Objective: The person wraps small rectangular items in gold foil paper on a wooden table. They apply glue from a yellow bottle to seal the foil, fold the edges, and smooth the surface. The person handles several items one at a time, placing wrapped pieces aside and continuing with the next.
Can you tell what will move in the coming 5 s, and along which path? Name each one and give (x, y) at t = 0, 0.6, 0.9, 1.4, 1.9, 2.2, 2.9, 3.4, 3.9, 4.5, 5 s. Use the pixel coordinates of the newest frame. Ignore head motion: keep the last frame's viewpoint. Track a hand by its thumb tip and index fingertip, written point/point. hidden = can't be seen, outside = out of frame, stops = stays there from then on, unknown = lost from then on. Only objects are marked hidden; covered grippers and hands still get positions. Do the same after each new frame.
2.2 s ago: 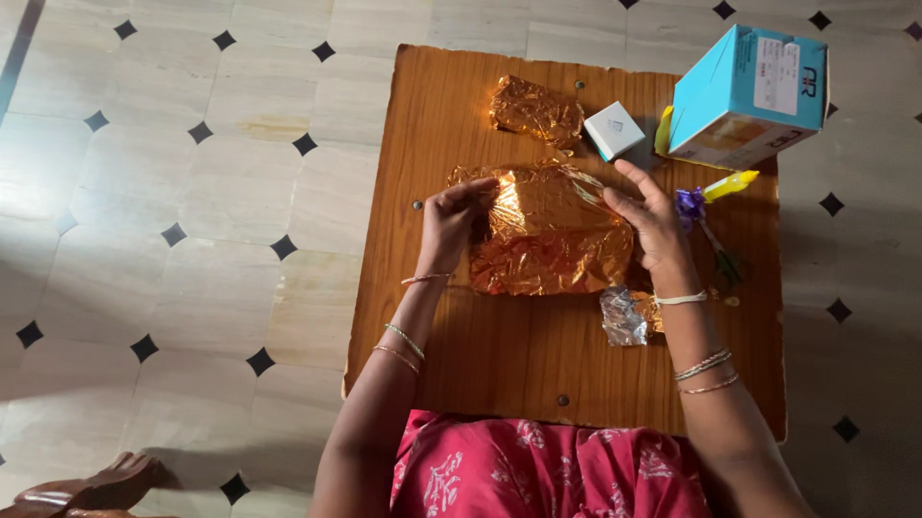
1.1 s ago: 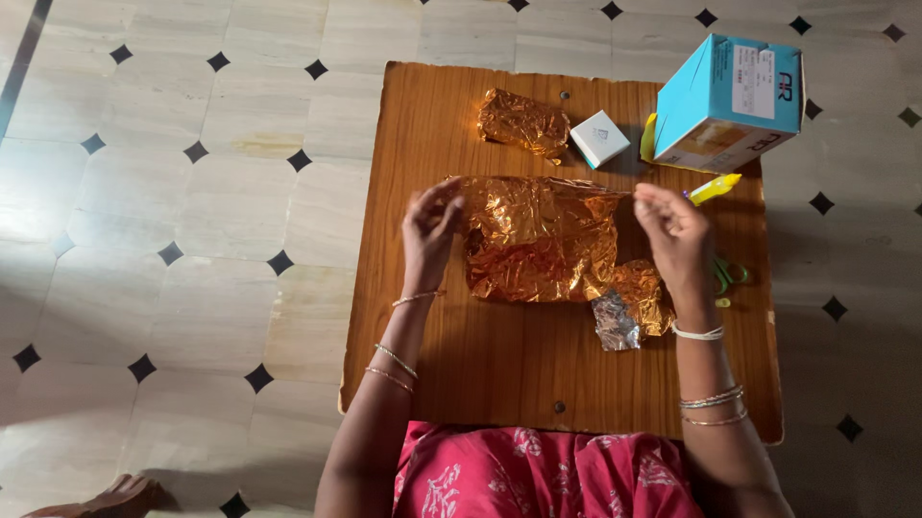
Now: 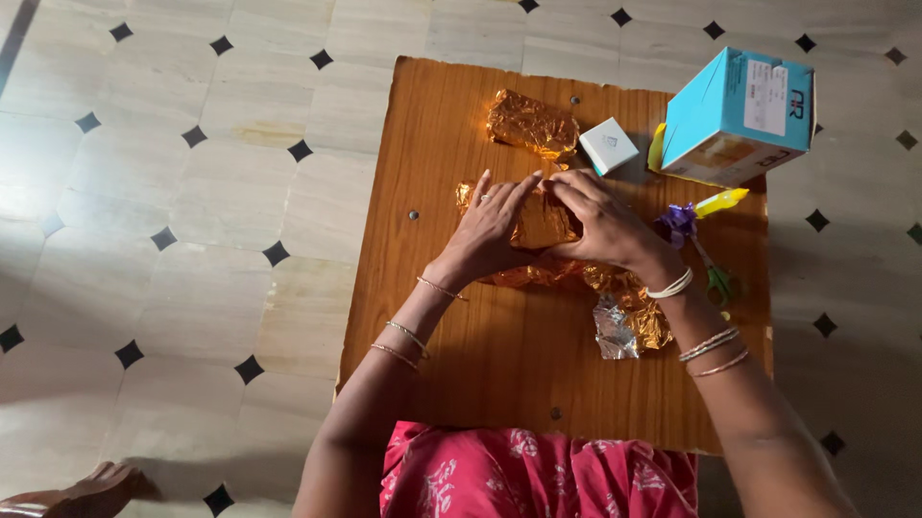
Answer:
gold foil sheet with silver backing: (542, 227) (544, 226) (547, 223) (544, 220) (556, 220) (553, 220) (566, 207) (558, 212) (540, 234) (532, 229) (492, 254)
small black rectangular box: hidden hidden hidden hidden hidden hidden hidden (543, 238) (534, 262) (532, 263) (523, 258)
left hand: (552, 267)/(532, 168) (544, 261)/(525, 174) (540, 265)/(523, 169) (538, 271)/(517, 156) (545, 269)/(533, 156) (545, 268)/(528, 154) (560, 238)/(536, 186) (544, 220)/(509, 215) (539, 237)/(510, 245) (536, 237)/(522, 188) (448, 265)/(420, 239)
right hand: (545, 256)/(549, 184) (543, 267)/(543, 183) (545, 265)/(550, 173) (552, 271)/(571, 177) (554, 271)/(579, 175) (552, 269)/(584, 203) (562, 245)/(607, 171) (564, 224)/(569, 190) (550, 257)/(592, 271) (547, 250)/(549, 226) (533, 251)/(538, 231)

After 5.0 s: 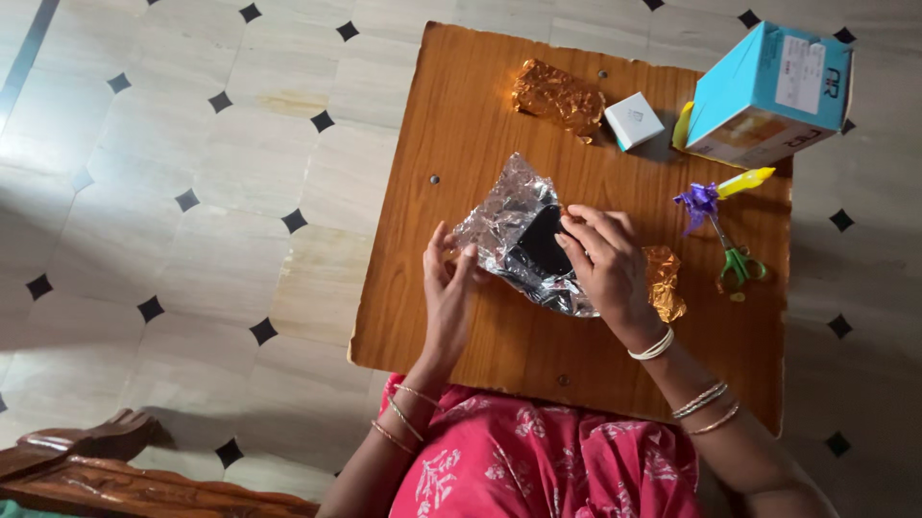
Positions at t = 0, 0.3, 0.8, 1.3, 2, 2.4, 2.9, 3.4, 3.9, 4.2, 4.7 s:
gold foil sheet with silver backing: (516, 236) (512, 246) (519, 236) (515, 225) (521, 212) (520, 213) (522, 211) (525, 211) (533, 205) stops
left hand: (471, 246)/(443, 218) (471, 292)/(451, 273) (523, 270)/(530, 291) (532, 251)/(543, 272) (525, 241)/(536, 246) (496, 249)/(474, 236) (499, 242)/(491, 240) (525, 231)/(508, 248) (522, 228)/(513, 224) (528, 226)/(524, 225) (536, 214)/(519, 218)
right hand: (558, 235)/(564, 215) (557, 240)/(562, 221) (560, 234)/(563, 218) (538, 284)/(560, 220) (547, 265)/(561, 218) (543, 258)/(562, 225) (547, 258)/(564, 224) stops

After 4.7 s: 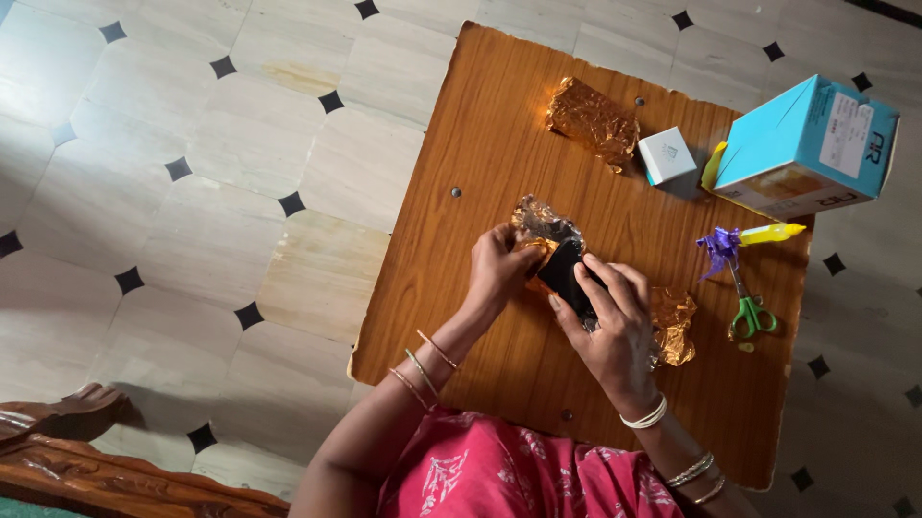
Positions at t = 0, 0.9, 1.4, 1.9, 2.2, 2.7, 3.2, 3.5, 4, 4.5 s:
gold foil sheet with silver backing: (547, 239) (537, 247) (540, 265) (540, 275) (543, 287) (541, 280) (542, 279) (541, 279) (538, 264) (544, 260)
left hand: (543, 244)/(524, 246) (539, 264)/(522, 170) (540, 267)/(548, 251) (550, 245)/(565, 232) (562, 243)/(577, 221) (559, 245)/(556, 248) (566, 255)/(580, 210) (572, 253)/(579, 204) (517, 262)/(492, 231) (536, 248)/(542, 237)
right hand: (558, 298)/(580, 265) (557, 301)/(580, 271) (556, 300)/(579, 271) (560, 301)/(584, 268) (560, 303)/(576, 237) (554, 304)/(563, 254) (557, 303)/(565, 258) (559, 305)/(566, 261) (553, 305)/(555, 256) (551, 304)/(556, 255)

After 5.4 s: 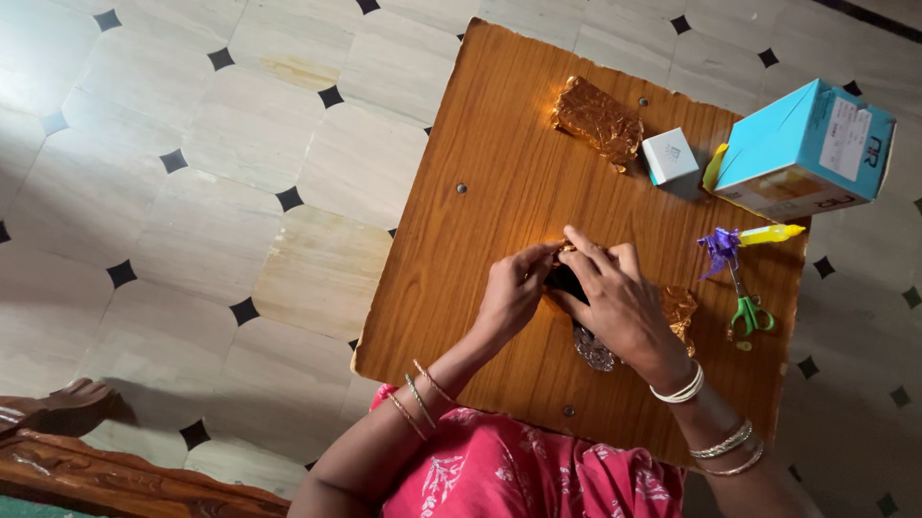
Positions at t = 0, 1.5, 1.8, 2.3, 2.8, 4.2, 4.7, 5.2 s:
gold foil sheet with silver backing: (559, 268) (544, 272) (537, 277) (545, 267) (544, 262) (554, 278) (550, 276) (549, 269)
left hand: (547, 259)/(556, 248) (549, 263)/(582, 230) (549, 260)/(547, 258) (556, 311)/(609, 247) (550, 302)/(596, 258) (547, 286)/(562, 280) (550, 274)/(563, 271) (545, 294)/(564, 264)
right hand: (556, 295)/(564, 257) (547, 301)/(571, 247) (548, 302)/(571, 264) (558, 296)/(573, 265) (566, 294)/(570, 275) (575, 309)/(587, 311) (582, 299)/(594, 300) (567, 332)/(597, 292)

